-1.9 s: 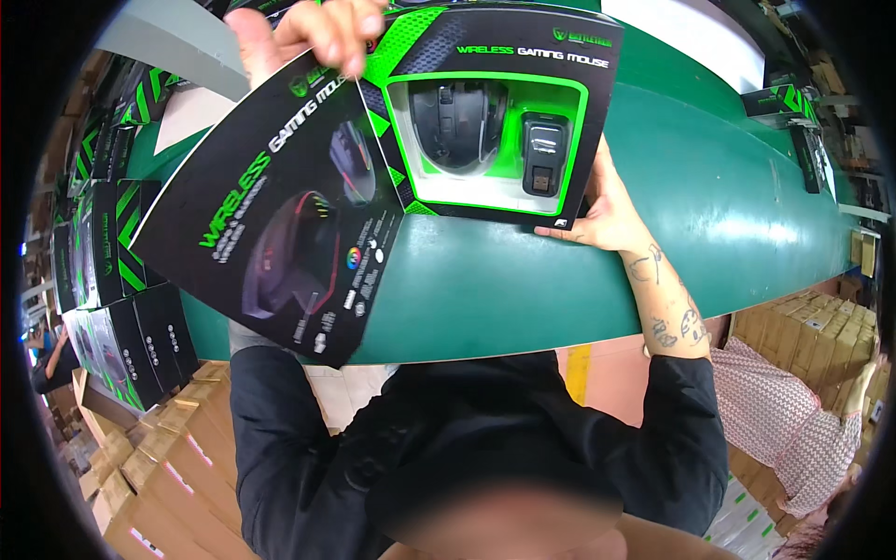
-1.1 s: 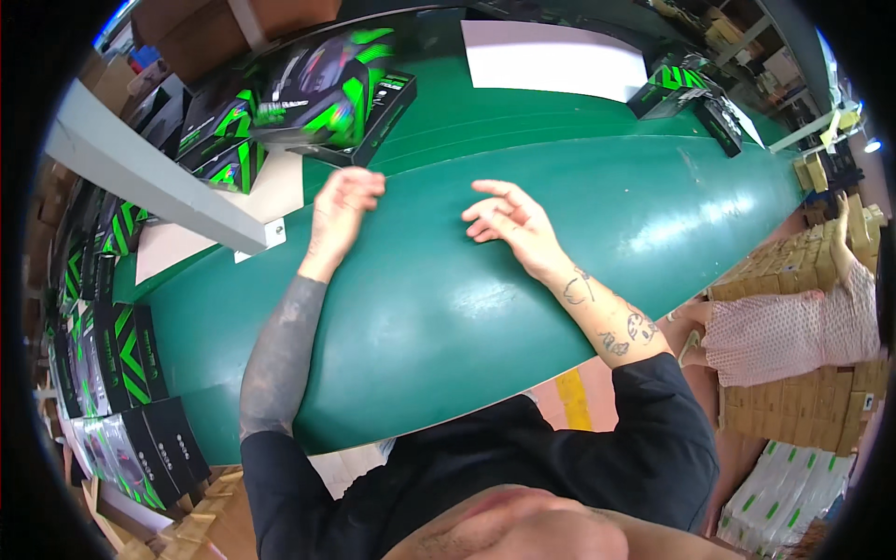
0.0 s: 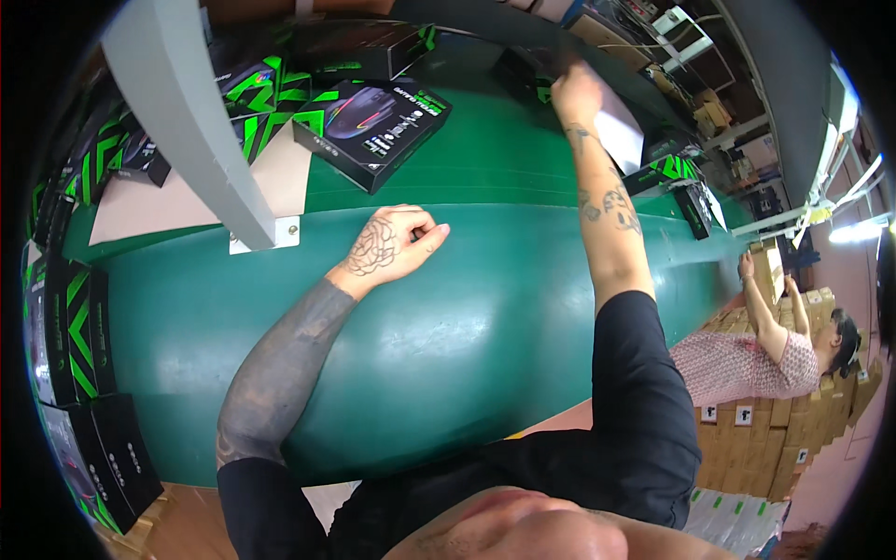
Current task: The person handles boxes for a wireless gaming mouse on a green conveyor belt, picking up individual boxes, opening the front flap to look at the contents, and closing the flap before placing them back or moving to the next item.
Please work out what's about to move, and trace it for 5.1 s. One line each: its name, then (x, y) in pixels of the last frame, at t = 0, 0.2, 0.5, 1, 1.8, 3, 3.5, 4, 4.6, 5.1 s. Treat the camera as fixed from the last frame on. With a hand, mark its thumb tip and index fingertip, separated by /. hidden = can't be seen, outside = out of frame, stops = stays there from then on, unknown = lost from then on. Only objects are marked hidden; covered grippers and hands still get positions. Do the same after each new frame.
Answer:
white paper sheet: (613, 123) (518, 57) (325, 56) (319, 45) stops
black and green mouse box: (525, 73) (525, 73) (525, 73) (524, 68) (497, 44) (474, 204) (470, 247) (481, 247) (477, 210) (445, 117)
left hand: (446, 230)/(429, 236) (449, 231)/(432, 237) (444, 237)/(426, 243) (440, 236)/(422, 245) (454, 222)/(438, 228) (439, 183)/(418, 131) (477, 165)/(472, 130) (368, 117)/(391, 161) (421, 160)/(384, 121) (444, 237)/(418, 242)
right hand: (561, 74)/(567, 57) (433, 33)/(419, 4) (336, 101)/(319, 77) (510, 93)/(543, 76) (517, 55)/(546, 25) (538, 240)/(528, 203) (482, 284)/(485, 217) (501, 259)/(483, 209) (519, 227)/(517, 199) (497, 175)/(495, 164)

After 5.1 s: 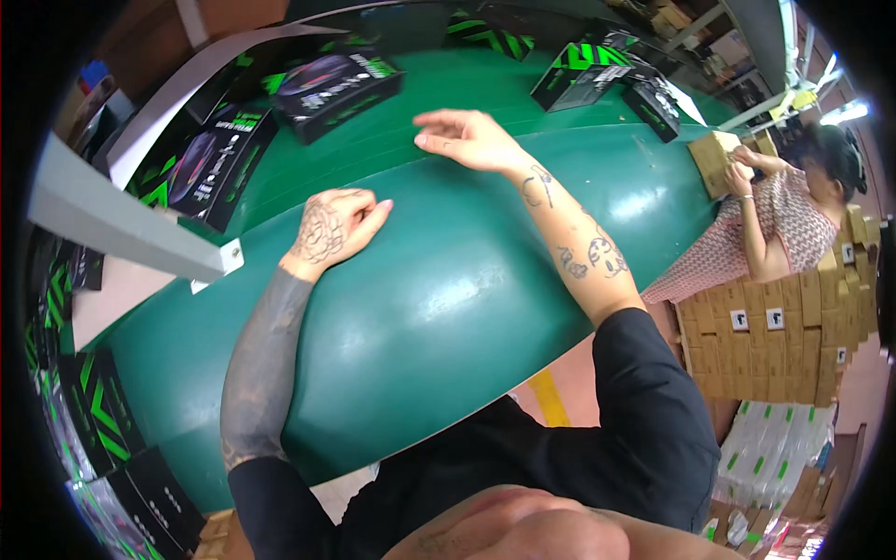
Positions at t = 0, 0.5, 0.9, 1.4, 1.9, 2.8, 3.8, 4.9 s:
black and green mouse box: (336, 91) (293, 106) stops
black and green mouse box: (578, 77) (533, 67) (372, 217) (406, 232) (408, 245) (265, 74) stops
black and green mouse box: (493, 34) (493, 34) (493, 34) hidden hidden (459, 32) (451, 46) (407, 214)
left hand: (387, 206)/(364, 219) (384, 177)/(372, 183) (303, 135)/(342, 135) (330, 140)/(358, 144) (345, 152)/(366, 162) (399, 198)/(395, 199) (320, 137)/(332, 132) (301, 161)/(348, 112)
right hand: (428, 127)/(427, 118) (583, 81)/(560, 49) (449, 260)/(434, 215) (519, 140)/(485, 126) (428, 147)/(424, 118) (467, 65)/(488, 36) (484, 78)/(508, 53) (527, 169)/(474, 122)

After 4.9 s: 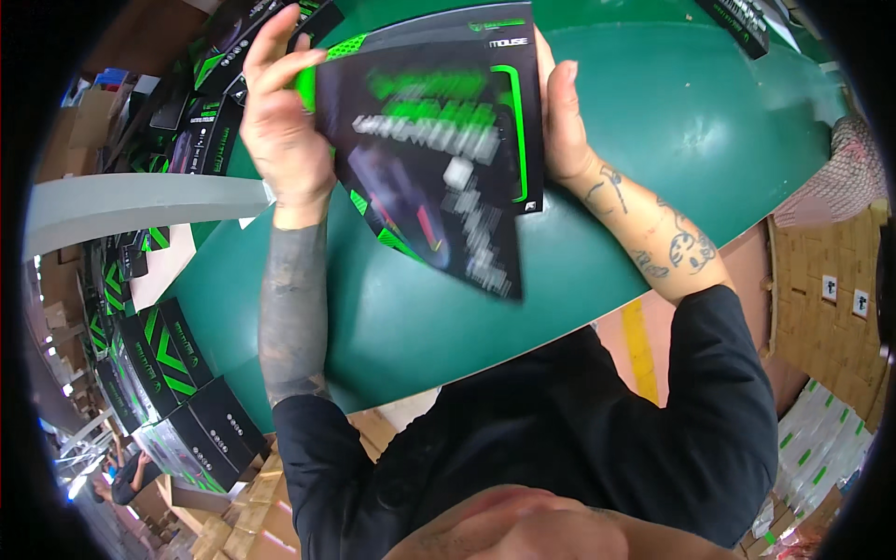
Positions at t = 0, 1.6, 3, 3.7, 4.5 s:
black and green mouse box: (427, 126) (291, 19) stops
black and green mouse box: hidden outside (382, 108) (405, 131) (297, 57)
left hand: (266, 105)/(316, 33) (447, 93)/(436, 86) (344, 55)/(314, 32) (327, 84)/(352, 82) (364, 94)/(342, 77)

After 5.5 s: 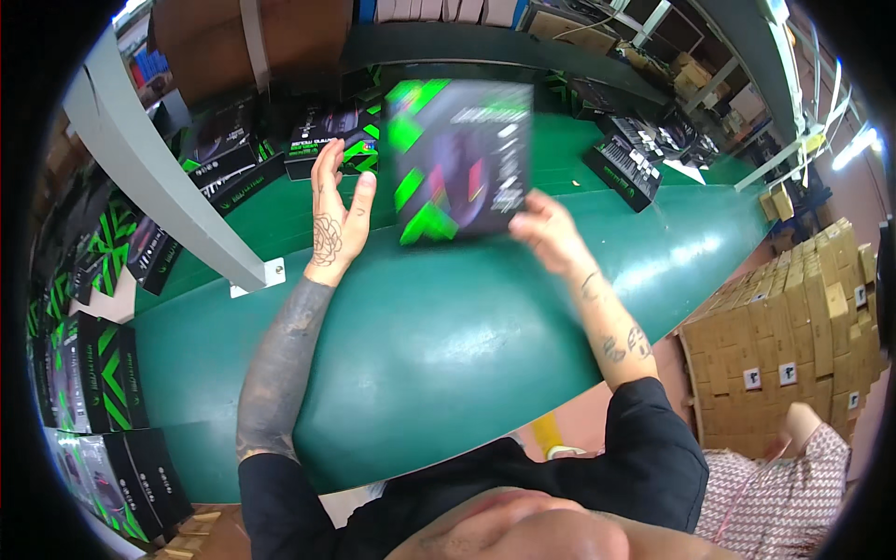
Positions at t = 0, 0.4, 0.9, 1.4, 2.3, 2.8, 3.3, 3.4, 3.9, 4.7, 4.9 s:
black and green mouse box: (459, 161) (405, 227) (404, 248) (424, 159) (260, 167) (262, 138) (256, 132) stops
black and green mouse box: (623, 171) (623, 171) (623, 171) (623, 171) (608, 166) (595, 158) (586, 148) (575, 154) (400, 238) (422, 242) (434, 248)
left hand: (371, 174)/(343, 141) (333, 151)/(344, 144) (300, 142)/(341, 142) (346, 176)/(368, 177) (315, 193)/(315, 174) (307, 128)/(313, 110) (427, 262)/(429, 248) (431, 261)/(430, 243) (340, 188)/(336, 170) (235, 181)/(300, 230) (216, 173)/(288, 236)
right hand: (517, 213)/(516, 188) (464, 280)/(453, 240) (472, 293)/(463, 234) (554, 201)/(528, 199) (628, 183)/(637, 198) (606, 175)/(627, 175) (590, 183)/(617, 167) (577, 189)/(609, 165) (456, 275)/(459, 221) (466, 289)/(471, 212) (477, 294)/(481, 207)

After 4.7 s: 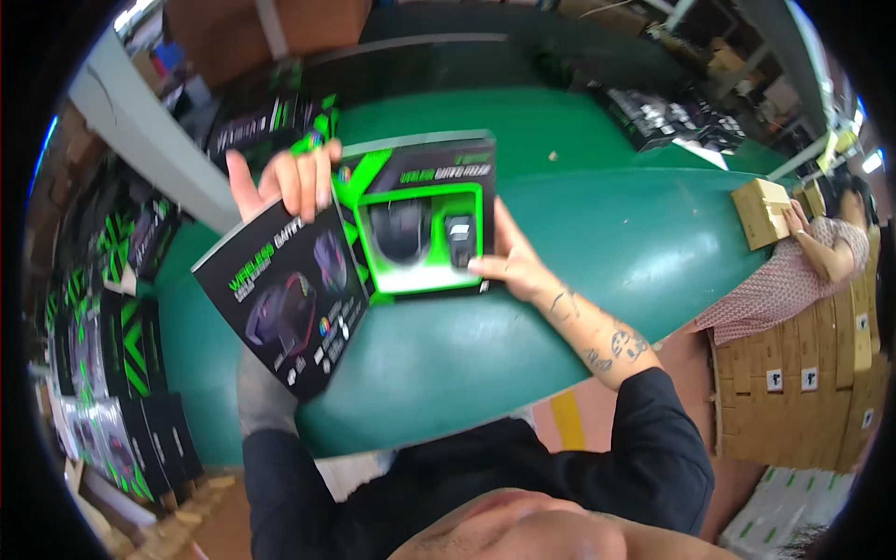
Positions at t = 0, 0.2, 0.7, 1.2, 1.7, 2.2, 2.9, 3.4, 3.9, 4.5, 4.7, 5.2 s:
black and green mouse box: (420, 213) (445, 208) (454, 203) (430, 102) (360, 66) stops
black and green mouse box: (577, 62) (577, 62) (577, 62) (577, 62) (577, 62) (577, 62) (577, 62) (577, 62) (558, 52) (537, 42) (523, 33) (543, 45)
left hand: (236, 160)/(300, 203) (215, 154)/(283, 208) (364, 164)/(383, 182) (359, 141)/(399, 146) (437, 222)/(433, 198) (436, 214)/(428, 213) (441, 215)/(431, 216) (446, 209)/(435, 210) (452, 212)/(441, 215) (441, 211)/(424, 215) stops
right hand: (473, 263)/(482, 185) (483, 268)/(491, 179) (563, 175)/(502, 176) (578, 164)/(540, 169) (510, 205)/(511, 202) (514, 206)/(515, 204) (539, 150)/(546, 149) (549, 143)/(554, 126) (542, 78)/(560, 59) (520, 81)/(524, 63) (514, 71)/(511, 48) (539, 38)/(559, 25)

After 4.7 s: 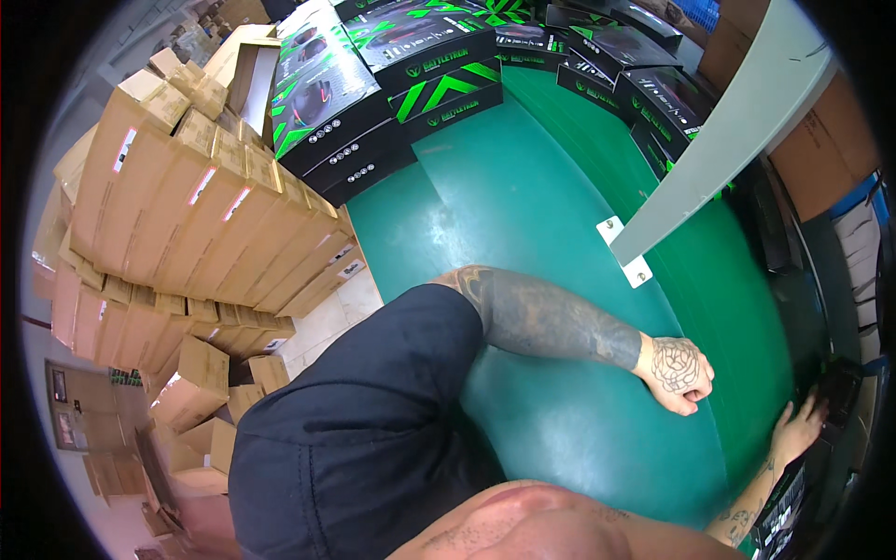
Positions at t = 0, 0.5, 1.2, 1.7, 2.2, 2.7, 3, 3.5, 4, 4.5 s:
black and green mouse box: (836, 396) (827, 406) (829, 367) (783, 422) (714, 418) (709, 409) (715, 418) (699, 406) (749, 262) (749, 262)
black and green mouse box: (778, 528) (778, 528) (778, 528) (778, 528) (778, 528) (778, 528) (778, 528) (778, 528) (778, 528) (781, 466)
left hand: (685, 409)/(680, 393) (690, 408)/(681, 393) (692, 408)/(682, 392) (720, 382)/(736, 352) (777, 383)/(800, 359) (776, 201)/(755, 306) (786, 267)/(774, 346) (774, 320)/(755, 335) (732, 342)/(748, 312) (733, 349)/(730, 340)
right hand: (804, 400)/(822, 388) (832, 401)/(845, 411) (843, 384)/(855, 391) (784, 475)/(799, 468) (686, 458)/(732, 444) (667, 474)/(718, 456) (658, 473)/(723, 456) (684, 495)/(713, 453) (722, 480)/(729, 469) (778, 486)/(776, 502)

